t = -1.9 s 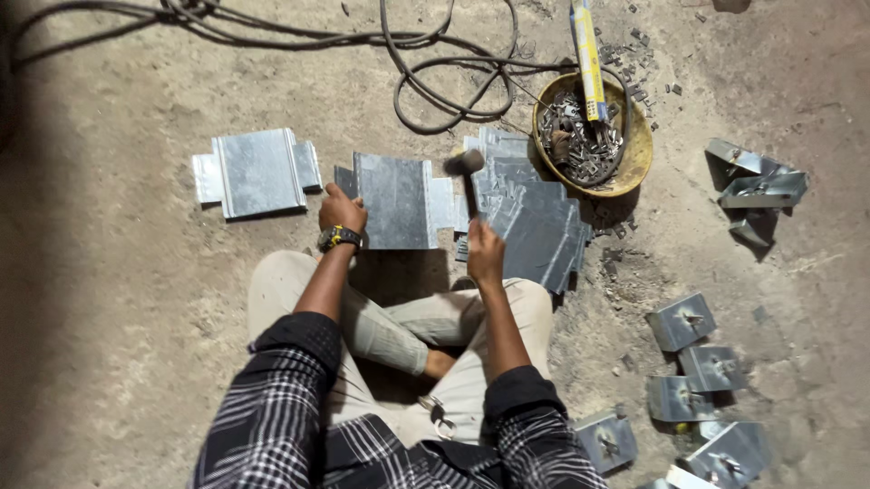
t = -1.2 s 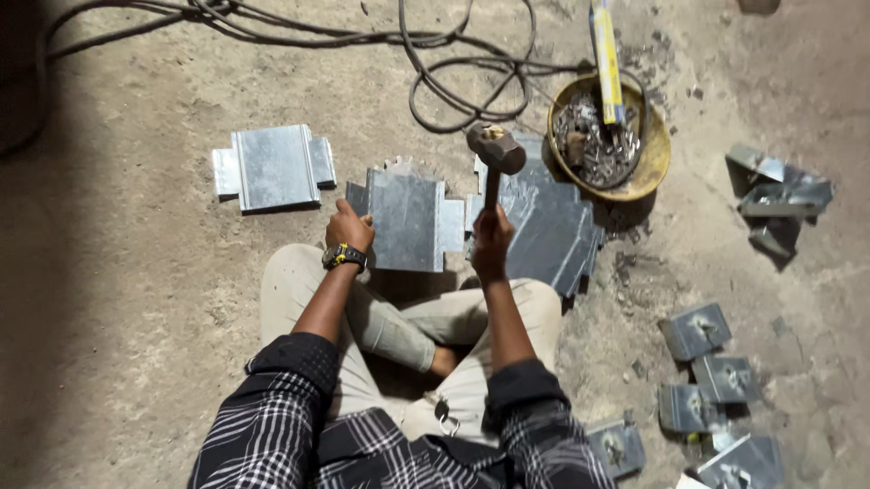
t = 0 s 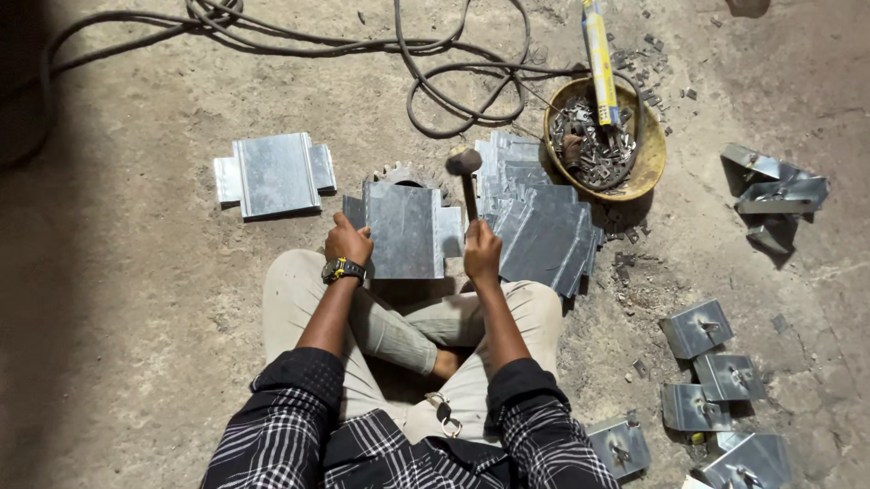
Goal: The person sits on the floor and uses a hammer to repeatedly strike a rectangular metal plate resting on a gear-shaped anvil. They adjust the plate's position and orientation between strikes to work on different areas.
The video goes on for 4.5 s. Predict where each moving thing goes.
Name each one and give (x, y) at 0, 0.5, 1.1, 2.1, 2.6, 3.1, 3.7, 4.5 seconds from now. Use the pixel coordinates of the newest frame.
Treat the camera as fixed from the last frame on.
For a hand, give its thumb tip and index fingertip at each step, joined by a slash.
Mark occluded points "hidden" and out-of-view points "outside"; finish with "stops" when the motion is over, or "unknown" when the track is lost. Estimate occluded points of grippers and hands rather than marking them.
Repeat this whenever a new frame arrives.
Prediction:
hammer with wooden handle: (466, 179) (468, 172) (496, 173) (453, 199) (446, 215) (473, 211) (514, 215) (529, 181)
rectangular metal plate with side tabs: (404, 231) (401, 233) (384, 216) (384, 205) (381, 198) (387, 196) (413, 219) (402, 233)
left hand: (367, 230)/(341, 223) (365, 231)/(340, 225) (349, 212)/(326, 206) (352, 200)/(329, 194) (352, 195)/(330, 189) (352, 188)/(334, 186) (353, 230)/(359, 215) (378, 231)/(340, 232)
right hand: (474, 227)/(471, 241) (476, 220)/(473, 234) (494, 224)/(488, 235) (464, 234)/(464, 243) (459, 247)/(468, 258) (481, 242)/(481, 259) (512, 248)/(500, 265) (509, 232)/(506, 229)

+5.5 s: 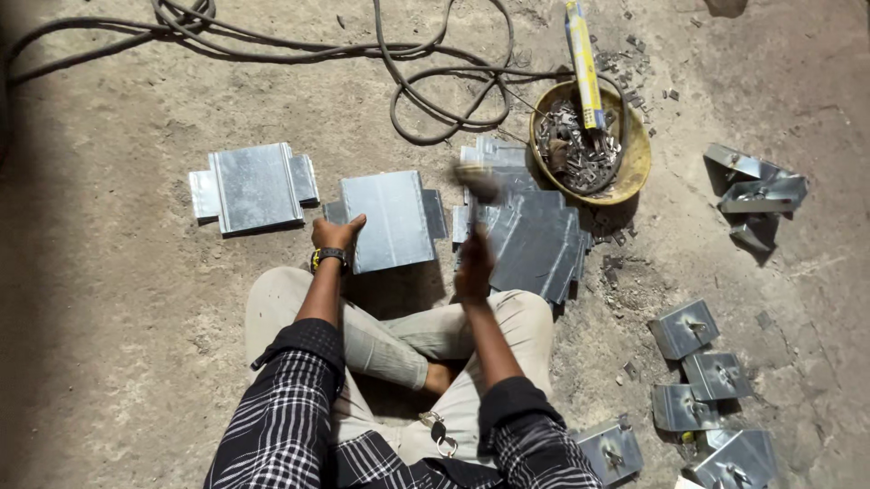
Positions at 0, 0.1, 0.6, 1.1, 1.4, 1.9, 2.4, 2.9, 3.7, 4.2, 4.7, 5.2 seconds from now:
hammer with wooden handle: (474, 201) (437, 209) (579, 185) (509, 163) (464, 216) (517, 176) (492, 194) (479, 204) (447, 226) (440, 242) (482, 199) (460, 206)
rectangular metal plate with side tabs: (387, 221) (385, 220) (382, 214) (381, 213) (379, 209) (379, 207) (380, 205) (381, 205) (380, 203) (381, 206) (381, 223) (380, 219)
left hand: (363, 220)/(325, 226) (362, 220)/(321, 224) (393, 253)/(385, 191) (395, 246)/(384, 187) (394, 247)/(384, 186) (393, 245)/(382, 185) (394, 242)/(383, 183) (396, 244)/(385, 185) (398, 240)/(384, 184) (398, 241)/(386, 186) (395, 262)/(387, 205) (395, 263)/(387, 204)
right hand: (472, 239)/(468, 230) (462, 239)/(459, 231) (540, 245)/(546, 218) (508, 235)/(514, 210) (464, 253)/(464, 234) (487, 235)/(509, 206) (480, 244)/(496, 215) (474, 257)/(483, 232) (449, 271)/(453, 253) (443, 278)/(446, 253) (474, 250)/(486, 230) (458, 255)/(467, 234)

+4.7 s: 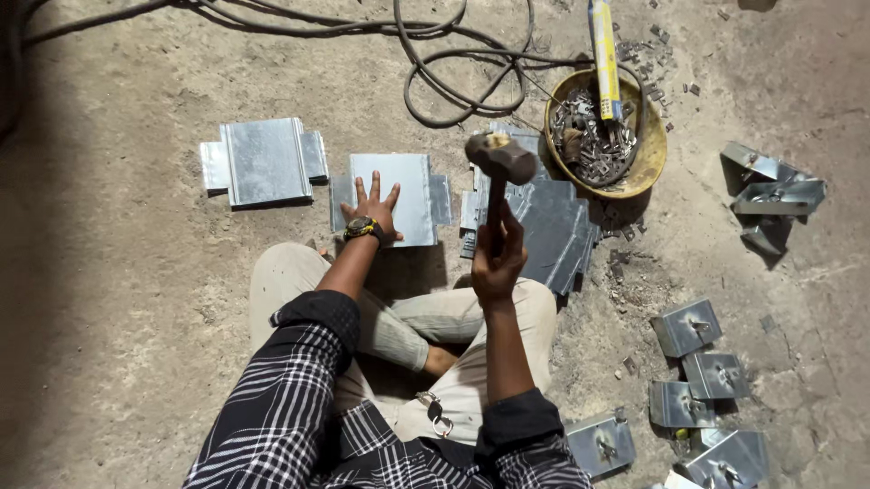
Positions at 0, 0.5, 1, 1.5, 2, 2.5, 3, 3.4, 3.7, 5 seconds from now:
hammer with wooden handle: (498, 181) (474, 186) (480, 202) (457, 212) (518, 162) (476, 151) (468, 170) (467, 182) (496, 162) (465, 184)
rectangular metal plate with side tabs: (391, 200) (391, 196) (392, 197) (390, 194) (394, 218) (393, 219) (394, 221) (395, 216) (395, 213) (395, 204)
left hand: (404, 240)/(398, 182) (403, 241)/(399, 181) (404, 240)/(400, 180) (402, 239)/(399, 179) (401, 264)/(403, 202) (403, 265)/(404, 204) (403, 263)/(405, 200) (404, 260)/(406, 199) (405, 255)/(404, 194) (407, 244)/(404, 182)
right hand: (486, 233)/(500, 212) (469, 237)/(480, 216) (469, 244)/(475, 229) (458, 253)/(460, 233) (503, 217)/(516, 204) (474, 204)/(480, 184) (470, 204)/(478, 182) (462, 216)/(469, 193) (485, 214)/(496, 198) (469, 235)/(472, 213)

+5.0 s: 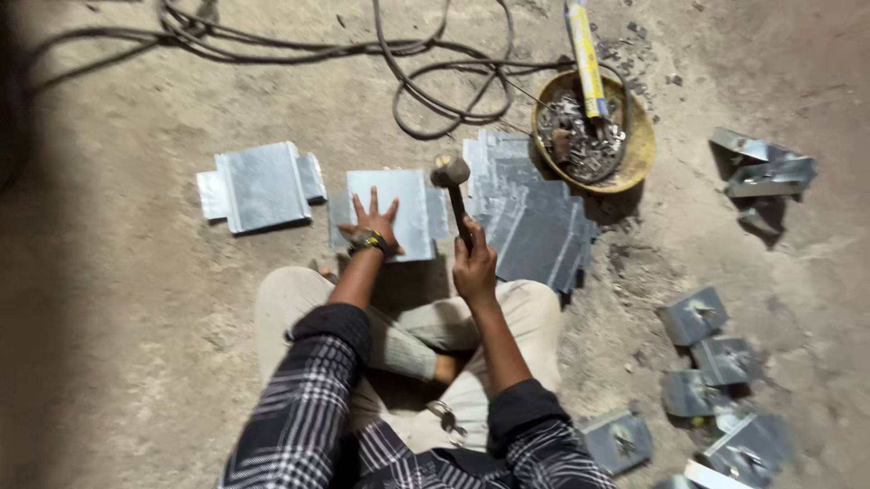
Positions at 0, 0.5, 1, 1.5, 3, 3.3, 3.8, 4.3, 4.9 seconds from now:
hammer with wooden handle: (454, 190) (463, 183) (454, 182) (441, 190) (438, 218) (451, 212) (439, 221) (458, 217) (462, 211)
rectangular metal plate with side tabs: (389, 215) (388, 213) (389, 210) (389, 205) (384, 191) (385, 188) (383, 190) (383, 180) (378, 205)
left hand: (403, 253)/(396, 193) (405, 249)/(397, 190) (405, 248)/(397, 189) (407, 245)/(397, 186) (403, 229)/(392, 172) (404, 226)/(393, 170) (405, 224)/(392, 168) (401, 219)/(389, 163) (391, 248)/(381, 190)
right hand: (462, 240)/(463, 218) (468, 233)/(473, 215) (456, 227)/(464, 208) (448, 231)/(452, 210) (456, 252)/(457, 235) (460, 252)/(464, 232) (451, 253)/(455, 236) (459, 258)/(466, 241) (472, 253)/(474, 235)

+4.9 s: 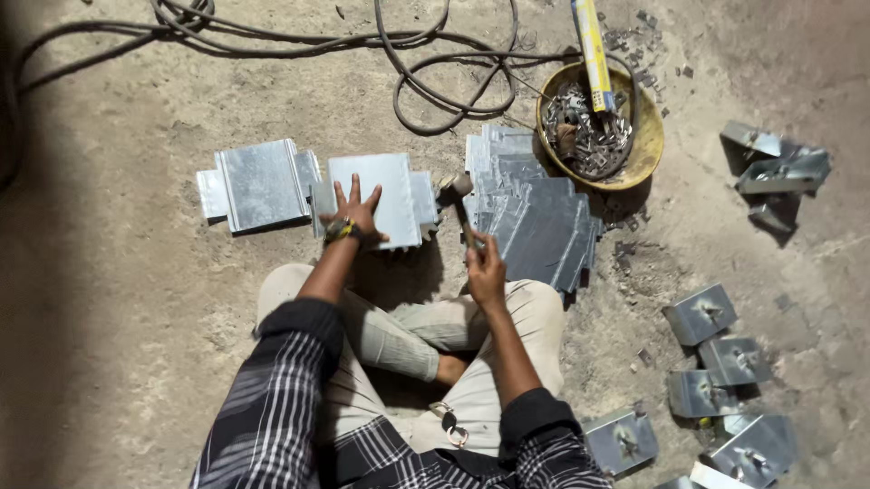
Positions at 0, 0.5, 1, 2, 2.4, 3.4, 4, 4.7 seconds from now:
hammer with wooden handle: (459, 206) (438, 195) (443, 198) (464, 190) (453, 203) (458, 201) (477, 216) (478, 222)
rectangular metal plate with side tabs: (375, 201) (370, 215) (369, 210) (371, 204) (370, 200) (368, 196) (365, 219) (378, 236)
left hand: (389, 244)/(379, 186) (385, 257)/(378, 197) (386, 252)/(377, 192) (385, 241)/(375, 182) (387, 236)/(374, 179) (387, 234)/(372, 178) (412, 217)/(378, 220) (392, 198)/(352, 175)
right hand: (470, 249)/(472, 231) (457, 224)/(456, 205) (457, 232)/(461, 215) (469, 234)/(470, 222) (469, 247)/(468, 233) (468, 250)/(469, 235) (484, 253)/(486, 242) (485, 258)/(486, 247)

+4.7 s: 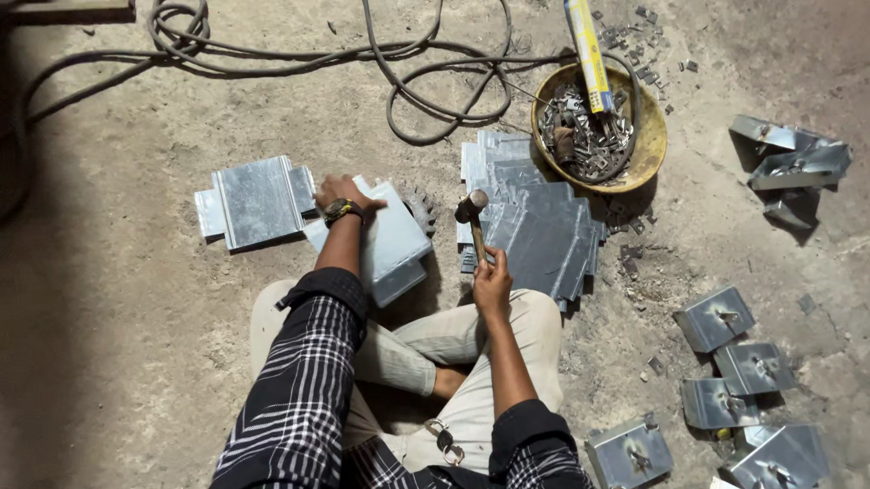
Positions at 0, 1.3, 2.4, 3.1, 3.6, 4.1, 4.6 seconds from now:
hammer with wooden handle: (474, 221) (447, 217) (504, 144) (516, 174) (495, 159) (426, 210) (454, 202)
rectangular metal plate with side tabs: (374, 239) (384, 227) (387, 226) (384, 218) (384, 212) (378, 201) (379, 195)
left hand: (386, 200)/(345, 178) (412, 259)/(391, 190) (409, 255)/(396, 191) (405, 240)/(385, 182) (405, 236)/(388, 183) (405, 244)/(389, 183) (404, 236)/(386, 177)
right hand: (483, 258)/(484, 247) (457, 254)/(462, 243) (490, 220)/(502, 196) (492, 227)/(507, 212) (501, 235)/(503, 202) (452, 230)/(450, 211) (455, 244)/(458, 220)

